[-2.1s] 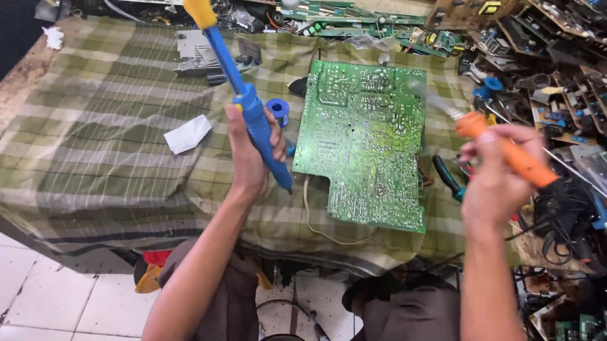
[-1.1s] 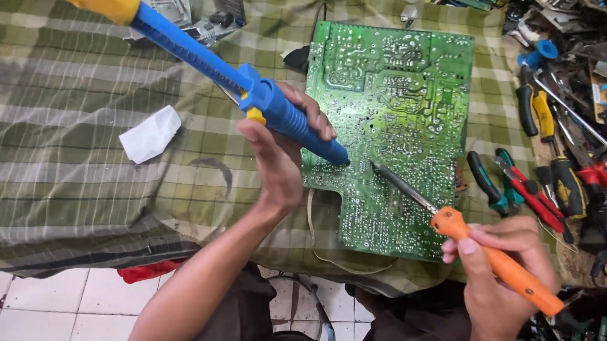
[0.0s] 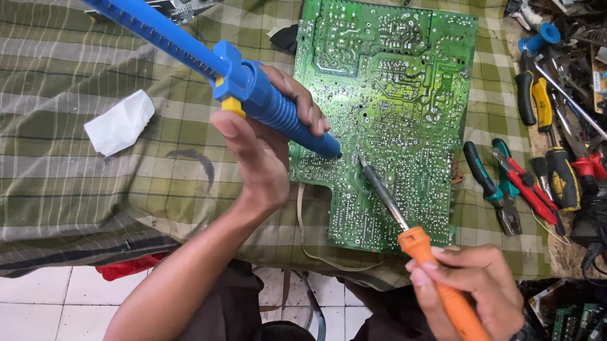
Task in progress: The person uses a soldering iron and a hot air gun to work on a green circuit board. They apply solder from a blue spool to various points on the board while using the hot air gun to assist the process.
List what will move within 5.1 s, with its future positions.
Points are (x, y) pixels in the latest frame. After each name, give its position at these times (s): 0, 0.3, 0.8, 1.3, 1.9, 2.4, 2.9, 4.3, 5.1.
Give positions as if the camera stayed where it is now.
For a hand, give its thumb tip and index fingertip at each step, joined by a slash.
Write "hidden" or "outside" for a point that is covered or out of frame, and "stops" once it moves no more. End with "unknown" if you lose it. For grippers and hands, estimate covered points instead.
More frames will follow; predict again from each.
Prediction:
blue desoldering pump with yellow plunger: (245, 87) (245, 86) (236, 83) (235, 82) (228, 80) (237, 83) (233, 80) (230, 67) (236, 73)
orange-handled soldering iron: (418, 246) (431, 246) (448, 231) (428, 247) (438, 242) (431, 247) (441, 242) (435, 240) (444, 247)
left hand: (220, 127)/(291, 97) (218, 125)/(289, 98) (211, 120)/(284, 97) (206, 118)/(281, 92) (202, 112)/(272, 90) (211, 116)/(279, 93) (207, 112)/(277, 92) (207, 102)/(275, 83) (209, 104)/(282, 83)
right hand: (421, 273)/(426, 272) (434, 265)/(442, 263) (464, 246)/(475, 252) (429, 270)/(437, 263) (453, 261)/(456, 261) (434, 268)/(441, 266) (455, 259)/(464, 264) (453, 281)/(454, 253) (453, 269)/(459, 269)

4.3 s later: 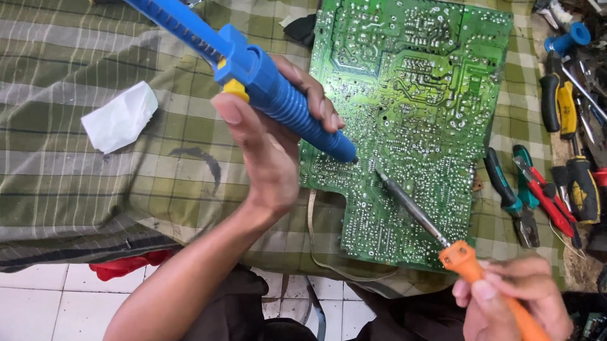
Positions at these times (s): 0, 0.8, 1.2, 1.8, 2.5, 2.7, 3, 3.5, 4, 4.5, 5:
blue desoldering pump with yellow plunger: (251, 71) (260, 79) (250, 76) (253, 77) (248, 79) (250, 81) (252, 81) (262, 82) (273, 84) (278, 85) (272, 99)
orange-handled soldering iron: (462, 261) (474, 273) (460, 275) (458, 275) (450, 268) (466, 261) (462, 268) (467, 268) (480, 266) (526, 274) (548, 258)
left hand: (224, 115)/(301, 88) (228, 119)/(310, 89) (222, 119)/(301, 89) (217, 120)/(301, 89) (218, 120)/(299, 93) (221, 122)/(301, 92) (217, 124)/(301, 90) (232, 121)/(310, 95) (244, 121)/(317, 94) (243, 128)/(321, 93) (246, 148)/(318, 100)
right hand: (481, 308)/(485, 280) (484, 297)/(492, 299) (472, 297)/(477, 301) (466, 300)/(471, 297) (457, 295)/(463, 294) (485, 283)/(490, 286) (477, 296)/(484, 296) (479, 290)/(489, 297) (494, 290)/(503, 296) (552, 291)/(562, 300) (562, 292)/(561, 287)

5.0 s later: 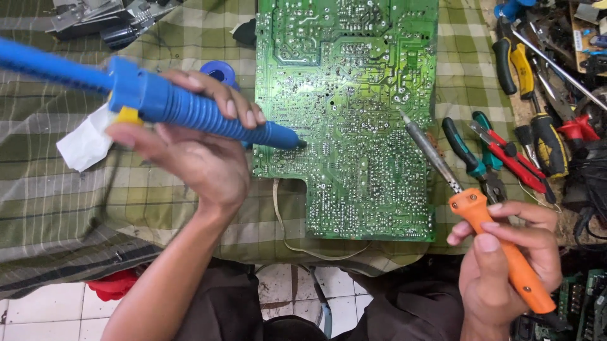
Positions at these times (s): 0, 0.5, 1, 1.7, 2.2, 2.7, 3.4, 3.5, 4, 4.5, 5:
blue desoldering pump with yellow plunger: (147, 95) (181, 113) (183, 107) (181, 105) (173, 104) (172, 105) (173, 105) (171, 106) (44, 62) (140, 79) (159, 89)
orange-handled soldering iron: (471, 208) (460, 224) (450, 229) (437, 231) (418, 233) (416, 233) (423, 219) (420, 224) (453, 216) (462, 218) (473, 224)
left hand: (125, 136)/(202, 92) (151, 153)/(232, 114) (151, 146)/(233, 109) (150, 145)/(235, 110) (142, 141)/(230, 110) (141, 142)/(227, 109) (145, 144)/(230, 108) (144, 146)/(227, 108) (3, 104)/(140, 84) (149, 92)/(124, 58) (214, 94)/(225, 66)
right hand: (484, 236)/(486, 233) (474, 238)/(485, 246) (465, 243)/(473, 247) (451, 248)/(461, 250) (429, 249)/(438, 251) (426, 254)/(435, 252) (440, 235)/(447, 235) (436, 241)/(442, 241) (473, 237)/(484, 242) (481, 238)/(489, 243) (492, 244)/(498, 249)

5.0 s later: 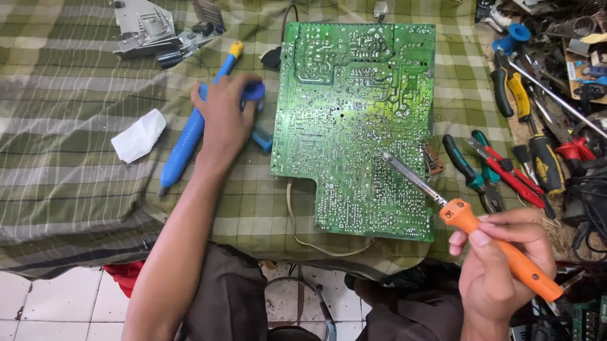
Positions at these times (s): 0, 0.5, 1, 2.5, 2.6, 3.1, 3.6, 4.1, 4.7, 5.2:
orange-handled soldering iron: (461, 217) (455, 198) (415, 194) (417, 219) stops
blue solder spool: (250, 93) (382, 182) (346, 196) (309, 157) stops
left hand: (248, 105)/(260, 84) (384, 191)/(400, 166) (345, 222)/(377, 181) (320, 174)/(323, 148) (318, 175)/(322, 146) (317, 174)/(324, 148) (314, 172)/(323, 146) (316, 173)/(326, 146) (313, 172)/(323, 145) (311, 169)/(325, 145)
right hand: (477, 234)/(483, 239) (443, 238)/(448, 216) (378, 229)/(383, 221) (423, 228)/(438, 235) (425, 229)/(438, 236) (424, 228)/(437, 235) (423, 231)/(438, 235) (423, 232)/(436, 236) (428, 232)/(441, 239) (423, 235)/(439, 239)

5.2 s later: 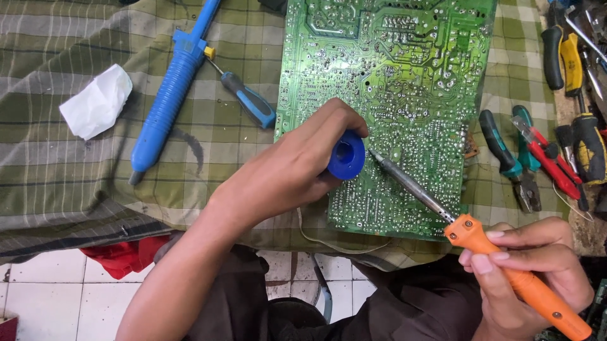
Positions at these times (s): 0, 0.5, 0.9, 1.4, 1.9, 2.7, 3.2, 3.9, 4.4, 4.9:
right hand: (477, 254)/(499, 261) (477, 252)/(497, 264) (486, 253)/(504, 263) (482, 255)/(501, 265) (481, 255)/(503, 265) (479, 255)/(499, 262) (480, 253)/(497, 260) (478, 249)/(497, 257) (498, 251)/(514, 260) (477, 249)/(494, 258)

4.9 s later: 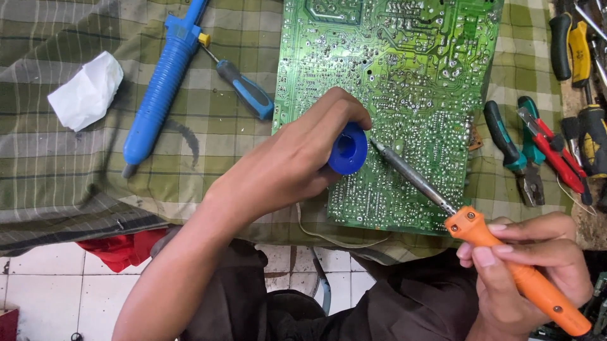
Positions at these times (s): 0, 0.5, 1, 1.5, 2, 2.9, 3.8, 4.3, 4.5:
right hand: (483, 246)/(500, 256) (481, 248)/(500, 255) (495, 249)/(511, 259) (489, 246)/(507, 262) stops

